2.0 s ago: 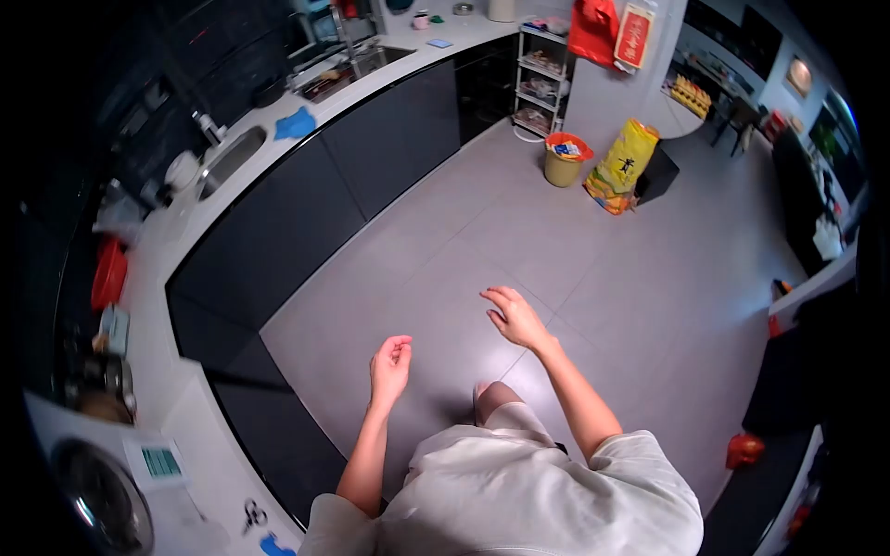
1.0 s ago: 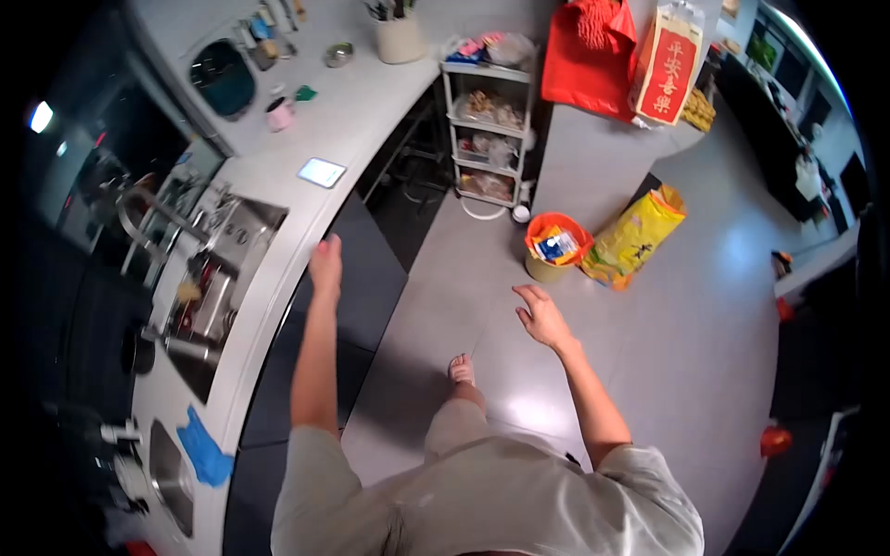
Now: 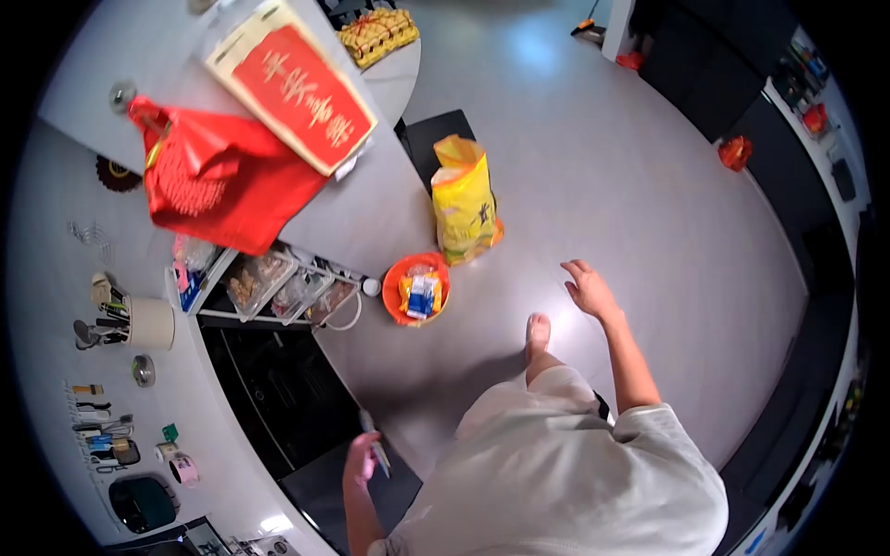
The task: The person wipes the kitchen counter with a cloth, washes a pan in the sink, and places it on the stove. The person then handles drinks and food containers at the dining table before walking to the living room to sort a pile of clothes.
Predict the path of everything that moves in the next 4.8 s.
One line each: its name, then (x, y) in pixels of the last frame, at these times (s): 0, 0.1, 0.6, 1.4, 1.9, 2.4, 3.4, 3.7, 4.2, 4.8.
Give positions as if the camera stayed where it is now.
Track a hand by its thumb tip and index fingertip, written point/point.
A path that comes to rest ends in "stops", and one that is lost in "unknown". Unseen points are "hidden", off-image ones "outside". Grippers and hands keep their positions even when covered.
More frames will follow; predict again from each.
smartphone: (375, 443) (429, 429) (501, 208) (524, 34) outside hidden hidden hidden hidden hidden
left hand: (375, 433)/(375, 437) (431, 422)/(435, 422) (518, 216)/(522, 217) (532, 36)/(529, 49) outside/(522, 2) outside outside outside outside outside
right hand: (572, 287)/(565, 267) (584, 250)/(578, 232) (609, 132)/(604, 121) (588, 25)/(585, 23) outside outside outside outside outside outside

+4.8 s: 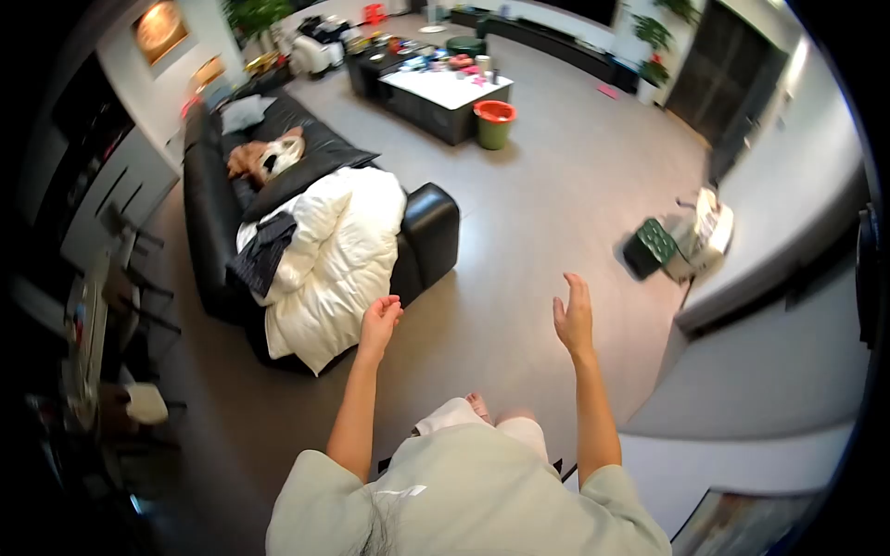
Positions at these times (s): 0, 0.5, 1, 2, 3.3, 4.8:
left hand: (397, 303)/(399, 299) (275, 393)/(274, 391) (254, 480)/(256, 480) (137, 509)/(141, 509) (83, 458)/(84, 459) (71, 415)/(68, 408)
right hand: (561, 299)/(568, 275) (342, 250)/(325, 235) (229, 348)/(212, 345) (113, 435)/(106, 433) (76, 422)/(72, 418) (70, 409)/(68, 404)

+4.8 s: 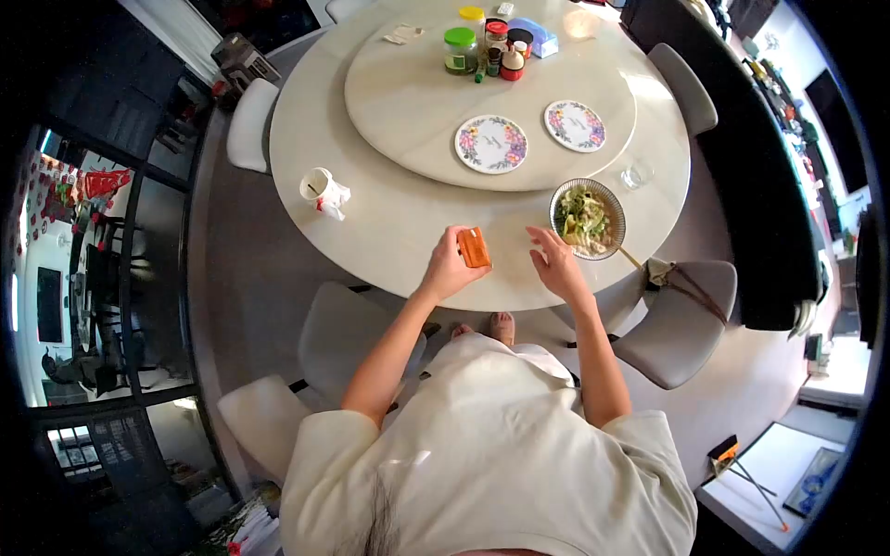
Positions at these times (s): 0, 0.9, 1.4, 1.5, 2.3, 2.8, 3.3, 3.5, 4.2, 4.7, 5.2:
plastic drink cup with straw and white bag: (321, 190) (319, 184) (340, 188) (356, 185) (609, 338) (620, 359) (621, 368) (622, 374) (558, 317) (413, 240) (426, 252)
left hand: (490, 267)/(467, 232) (333, 187)/(295, 178) (358, 197)/(321, 174) (374, 202)/(337, 168) (623, 367)/(657, 294) (622, 387)/(670, 331) (637, 399)/(678, 344) (635, 406)/(679, 351) (565, 369)/(562, 250) (426, 253)/(385, 218) (439, 264)/(408, 228)
right hand: (535, 254)/(531, 230) (550, 262)/(543, 241) (549, 255)/(544, 236) (545, 251)/(539, 234) (561, 257)/(556, 236) (558, 258)/(552, 238) (560, 261)/(553, 241) (559, 262)/(552, 242) (555, 275)/(548, 254) (520, 285)/(513, 256) (488, 268)/(489, 222)

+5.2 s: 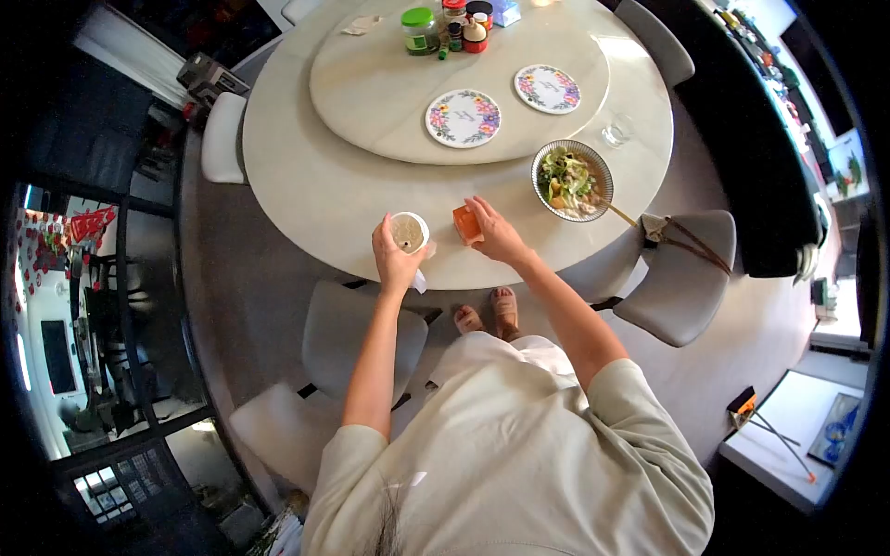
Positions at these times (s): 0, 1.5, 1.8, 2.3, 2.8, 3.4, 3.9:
orange drink carton: (467, 224) (495, 241) (495, 241) hidden hidden hidden hidden
plastic drink cup with straw and white bag: (407, 235) (467, 240) (467, 240) hidden hidden hidden hidden
left hand: (424, 246)/(387, 214) (685, 336)/(678, 317) (735, 352)/(734, 338) (797, 335)/(796, 328) (822, 323)/(821, 318) (839, 294)/(838, 291) (845, 270)/(844, 267)
right hand: (475, 244)/(470, 196) (713, 396)/(729, 387) (741, 426)/(751, 424) (781, 411)/(784, 413) (804, 389)/(806, 392) (831, 351)/(832, 352) (841, 326)/(841, 328)

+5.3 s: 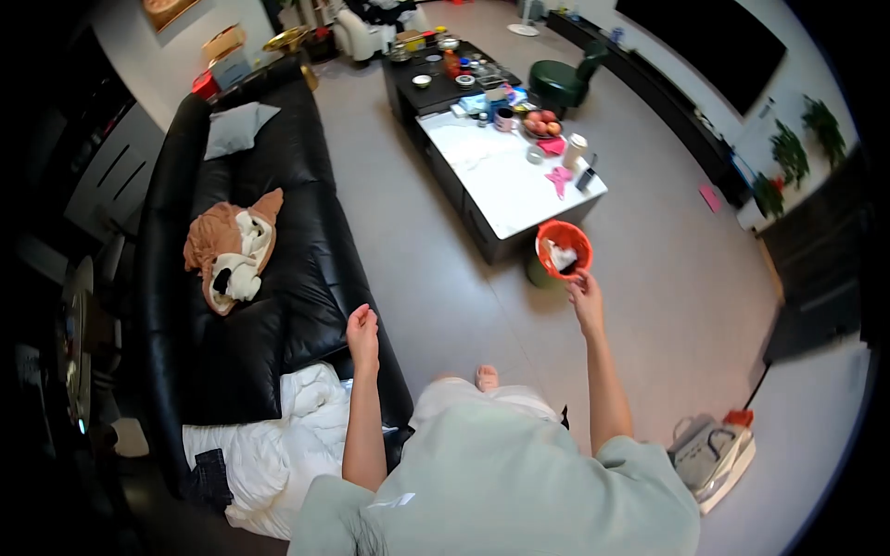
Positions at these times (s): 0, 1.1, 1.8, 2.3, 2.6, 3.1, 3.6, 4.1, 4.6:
left hand: (372, 313)/(367, 305) (309, 89)/(307, 94) (303, 41)/(302, 44) (325, 17)/(324, 20) (333, 7)/(332, 11) outside outside outside outside
right hand: (571, 283)/(576, 269) (410, 62)/(414, 61) (371, 23)/(375, 22) (387, 9)/(391, 9) outside outside outside outside outside

